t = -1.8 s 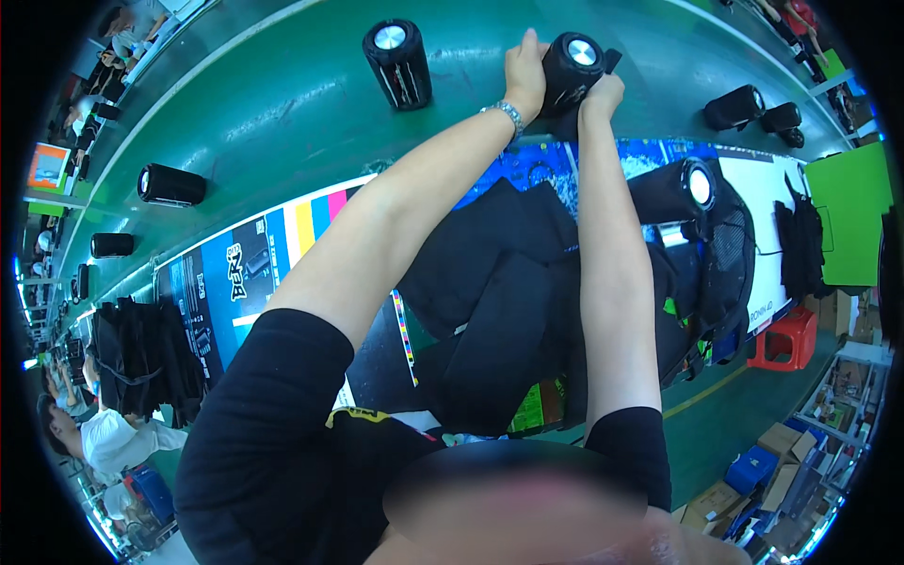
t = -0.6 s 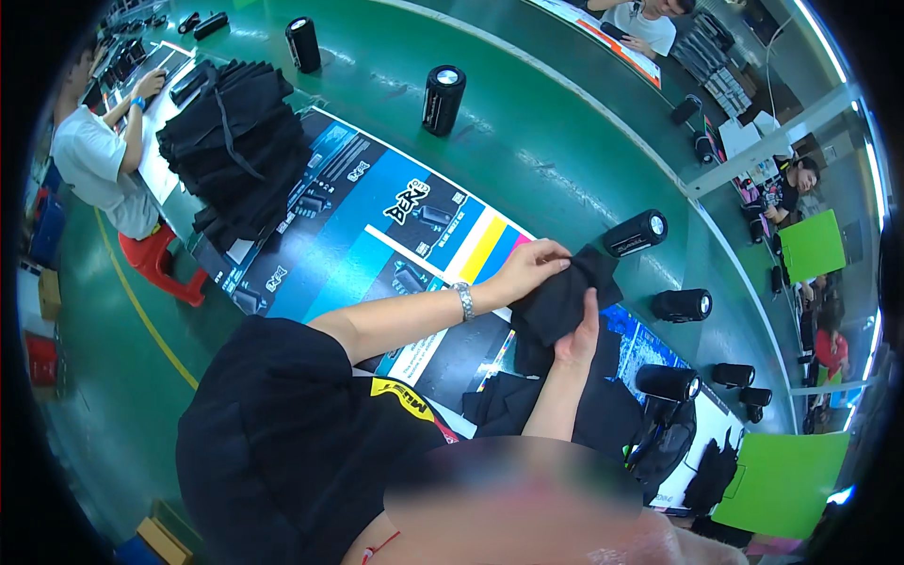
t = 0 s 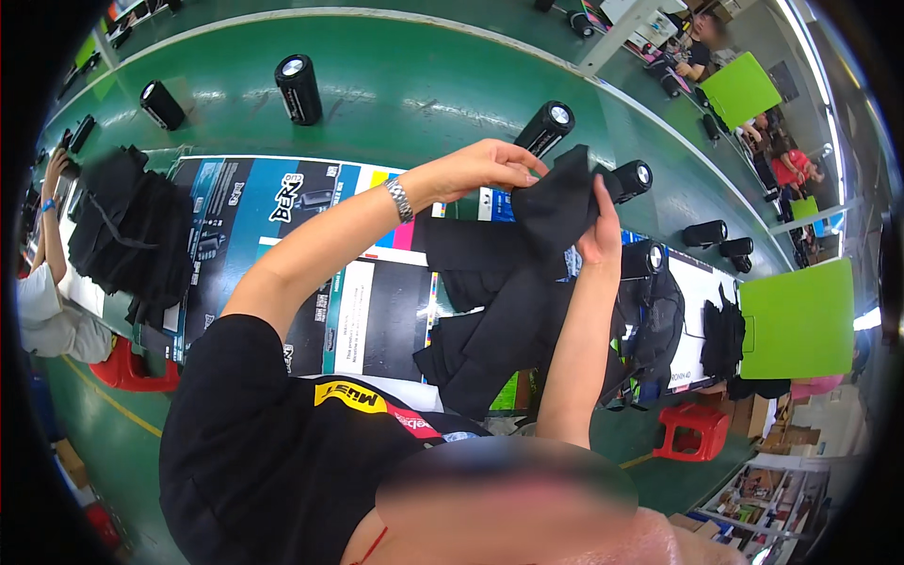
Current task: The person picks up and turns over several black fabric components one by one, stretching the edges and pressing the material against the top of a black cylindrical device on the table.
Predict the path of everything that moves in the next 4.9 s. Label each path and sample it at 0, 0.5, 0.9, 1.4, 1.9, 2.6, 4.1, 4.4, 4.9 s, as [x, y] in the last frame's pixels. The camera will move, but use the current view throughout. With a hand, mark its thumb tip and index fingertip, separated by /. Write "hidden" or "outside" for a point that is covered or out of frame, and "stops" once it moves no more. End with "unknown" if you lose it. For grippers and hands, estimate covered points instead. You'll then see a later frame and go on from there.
black cylindrical speaker: [545, 129] [545, 129] [545, 129] [545, 129] [545, 129] [545, 129] [536, 133] [560, 132] [572, 167]
black fabric sleeve: [554, 205] [536, 168] [565, 175] [570, 116] [519, 125] [502, 143] [535, 145] [567, 131] [579, 149]
black fabric sleeve: [565, 254] [562, 218] [566, 220] [580, 157] [522, 173] [529, 193] [534, 220] [551, 193] [555, 212]
left hand: [526, 177]/[539, 174] [562, 137]/[565, 142] [571, 150]/[572, 151] [558, 101]/[554, 102] [506, 102]/[505, 106] [510, 97]/[512, 113] [496, 86]/[531, 100] [491, 85]/[509, 91] [570, 137]/[568, 137]
right hand: [588, 175]/[565, 167] [573, 176]/[563, 171] [598, 177]/[594, 169] [602, 116]/[604, 119] [548, 126]/[541, 126] [526, 142]/[529, 141] [566, 166]/[553, 176] [588, 143]/[581, 143] [556, 163]/[592, 157]

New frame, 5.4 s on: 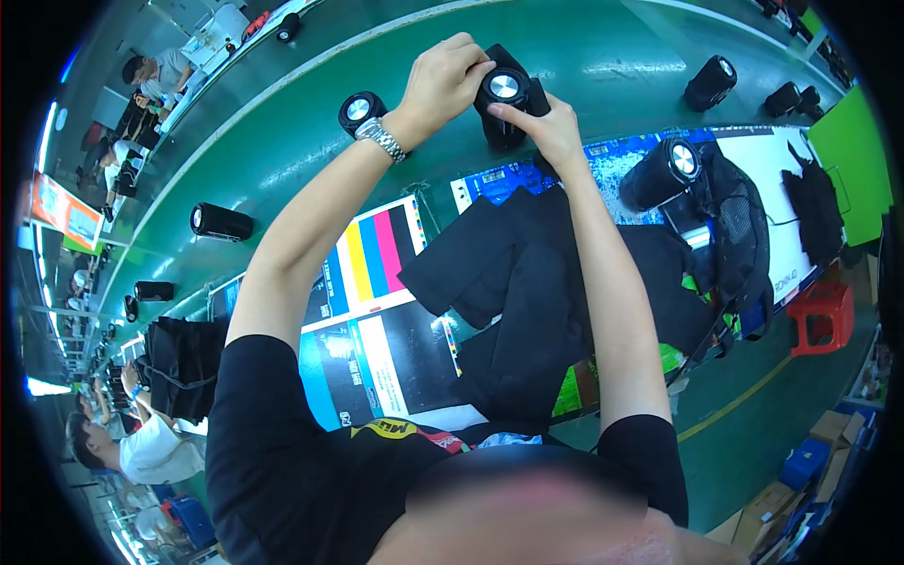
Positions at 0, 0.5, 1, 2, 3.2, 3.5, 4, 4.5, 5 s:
black cylindrical speaker: [504, 106] [507, 108] [534, 94] hidden [669, 93] stops
black cylindrical speaker: [362, 114] [362, 114] [362, 114] [362, 114] [362, 114] [362, 114] [362, 114] [362, 114] [514, 112]
black fabric sleeve: [508, 66] [500, 72] [543, 103] hidden hidden hidden hidden hidden hidden
black fabric sleeve: [544, 162] [563, 99] [577, 46] [501, 142] [498, 94] [483, 71] [459, 118] [528, 108] [523, 131]
left hand: [492, 63]/[487, 60] [495, 80]/[491, 74] [483, 48]/[535, 58] [461, 120]/[460, 110] [470, 80]/[469, 82] [452, 56]/[454, 55] [431, 126]/[434, 127] [499, 66]/[510, 79] [498, 99]/[503, 86]
right hand: [500, 105]/[513, 93] [504, 115]/[518, 96] [553, 39]/[544, 47] [544, 74]/[481, 75] [517, 66]/[508, 60] [503, 39]/[505, 44] [464, 88]/[476, 94] [536, 95]/[539, 96] [539, 101]/[547, 112]

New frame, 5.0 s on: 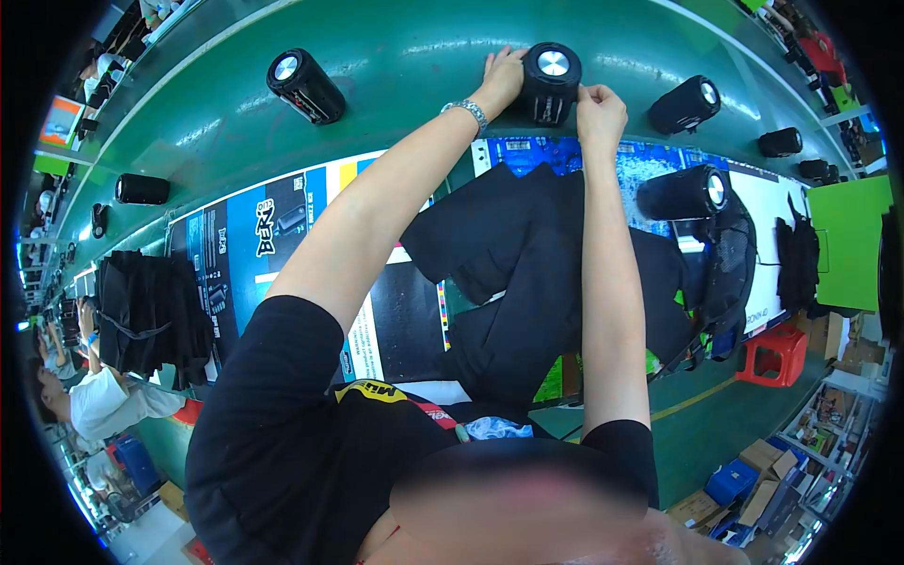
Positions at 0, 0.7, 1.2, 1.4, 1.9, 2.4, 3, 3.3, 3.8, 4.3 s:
black cylindrical speaker: [548, 85] [563, 82] [576, 80] [571, 78] [574, 95] [585, 75] [611, 75] [637, 111] [655, 126] [655, 126]
black fabric sleeve: [545, 105] [561, 104] [564, 46] [565, 39] [595, 73] [596, 44] [605, 82] hidden hidden hidden
left hand: [528, 66]/[536, 55] [530, 24]/[570, 47] [475, 17]/[497, 18] [558, 17]/[562, 17] [622, 53]/[601, 37] outside/[586, 4] [582, 44]/[588, 62] [512, 93]/[511, 83] [141, 262]/[110, 253] [299, 240]/[293, 225]
right hand: [577, 82]/[581, 94] [592, 90]/[594, 97] [553, 77]/[597, 47] [543, 83]/[586, 48] [573, 66]/[579, 64] [676, 45]/[619, 32] [664, 68]/[632, 60] [672, 76]/[669, 79] [689, 58]/[701, 68] [570, 136]/[566, 123]

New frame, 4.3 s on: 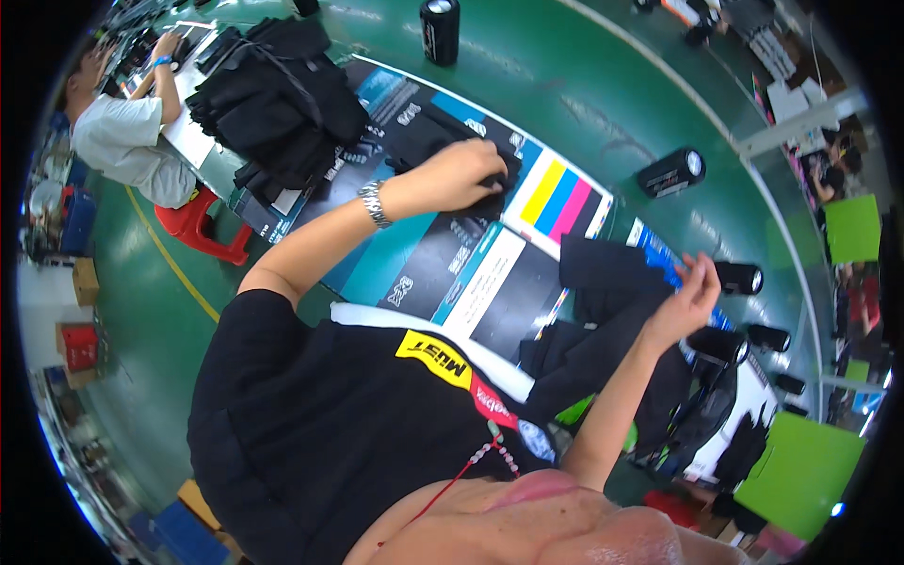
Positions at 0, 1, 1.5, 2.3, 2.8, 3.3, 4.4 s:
stack of black fabric sleeves: [445, 158] [490, 185] [514, 175] [494, 166] stops
bunch of black fabric sleeves: hidden hidden [597, 258] [664, 284] [693, 287] [711, 277] [667, 258]
black fabric sleeve: hidden hidden hidden [688, 256] [714, 248] [728, 235] [686, 211]
left hand: [495, 180]/[501, 167] [534, 108]/[530, 122] [580, 76]/[616, 111] [712, 224]/[695, 253] [734, 212]/[733, 224] [730, 216]/[729, 211] [714, 186]/[708, 196]
right hand: [703, 267]/[703, 258] [575, 186]/[575, 167] [643, 198]/[629, 207] [698, 268]/[698, 256] [735, 254]/[739, 248] [752, 247]/[757, 247] [703, 211]/[699, 218]

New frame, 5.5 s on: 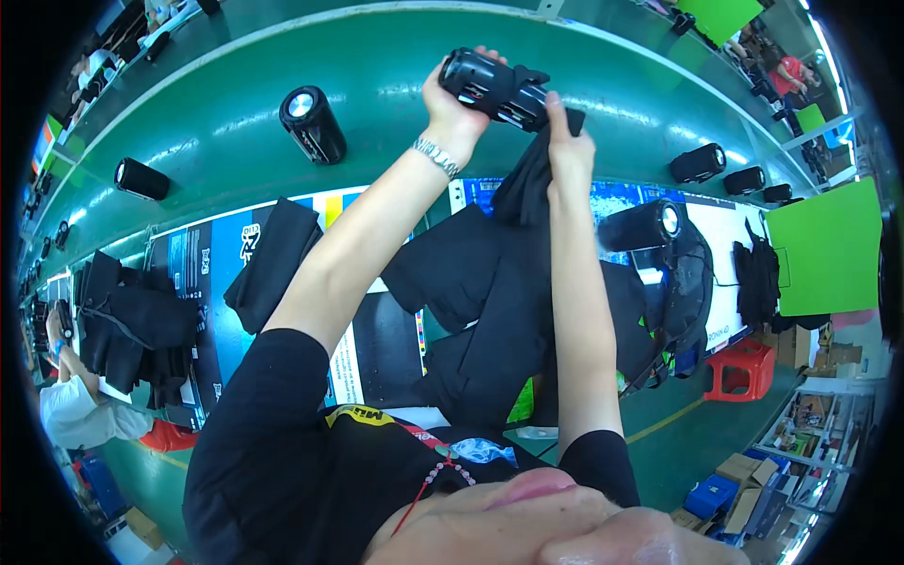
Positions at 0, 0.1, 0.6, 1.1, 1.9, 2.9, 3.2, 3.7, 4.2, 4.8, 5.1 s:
black cylindrical speaker: [494, 89] [515, 89] [539, 121] [557, 131] [518, 129] [527, 107] [546, 114] [575, 123] [587, 148] stops
bunch of black fabric sleeves: [530, 181] [527, 178] [535, 179] [551, 183] [532, 198] [528, 162] [532, 170] [547, 171] [578, 178] [477, 235] [469, 240]
black fabric sleeve: [508, 89] [528, 86] [531, 85] [570, 92] [542, 114] [525, 95] [543, 125] [565, 129] hidden hidden hidden
left hand: [460, 48]/[495, 50] [460, 56]/[488, 48] [526, 82]/[523, 80] [575, 92]/[566, 89] [504, 28]/[545, 60] [502, 61]/[528, 75] [540, 63]/[552, 80] [551, 95]/[555, 109] [534, 102]/[529, 102] [432, 157]/[432, 160] [460, 195]/[454, 181]
right hand: [553, 90]/[549, 103] [556, 98]/[556, 99] [524, 116]/[561, 95] [548, 112]/[573, 101] [563, 137]/[559, 138] [544, 71]/[543, 84] [572, 97]/[563, 101] [588, 127]/[578, 131] [629, 126]/[639, 138] [506, 218]/[515, 187] [486, 227]/[494, 181]

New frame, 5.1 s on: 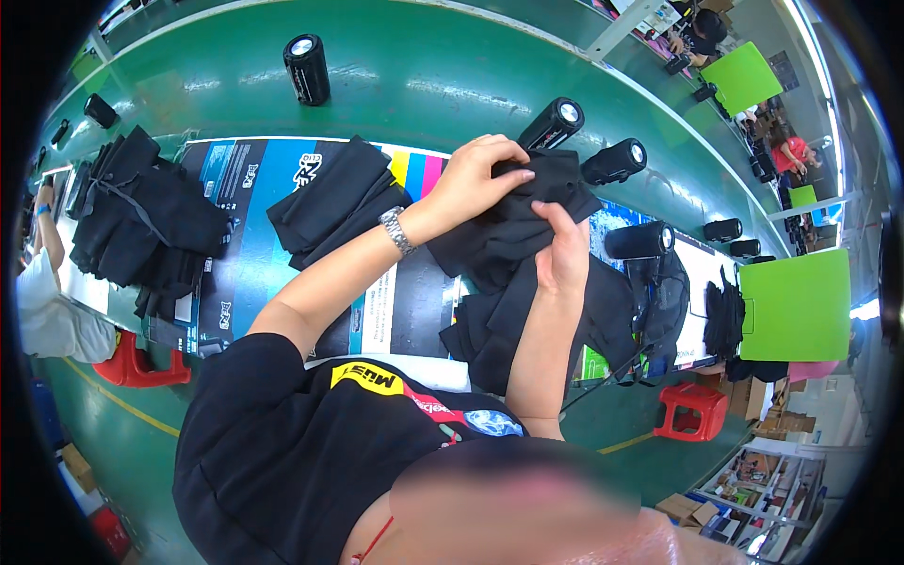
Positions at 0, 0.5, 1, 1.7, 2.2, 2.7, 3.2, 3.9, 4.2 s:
black cylindrical speaker: [552, 126] [552, 126] [552, 126] [552, 126] [552, 126] [569, 136] [592, 140] [599, 117] [617, 128]
bunch of black fabric sleeves: [525, 212] [534, 240] [562, 243] [563, 168] [562, 184] [554, 197] [557, 206] [547, 216] [563, 206]
black fabric sleeve: hidden [559, 189] [577, 210] [571, 113] [549, 136] [543, 152] [560, 162] [568, 127] [575, 105]
left hand: [529, 175]/[524, 165] [560, 153]/[566, 153] [580, 182]/[582, 181] [562, 95]/[559, 101] [543, 90]/[532, 105] [542, 120]/[538, 120] [552, 91]/[570, 111] [532, 78]/[572, 86] [526, 71]/[530, 75]
right hand: [543, 204]/[553, 172] [584, 182]/[575, 170] [594, 205]/[591, 195] [593, 119]/[589, 118] [566, 126]/[572, 133] [574, 144]/[574, 152] [577, 148]/[575, 155] [588, 146]/[573, 147] [553, 138]/[585, 117]

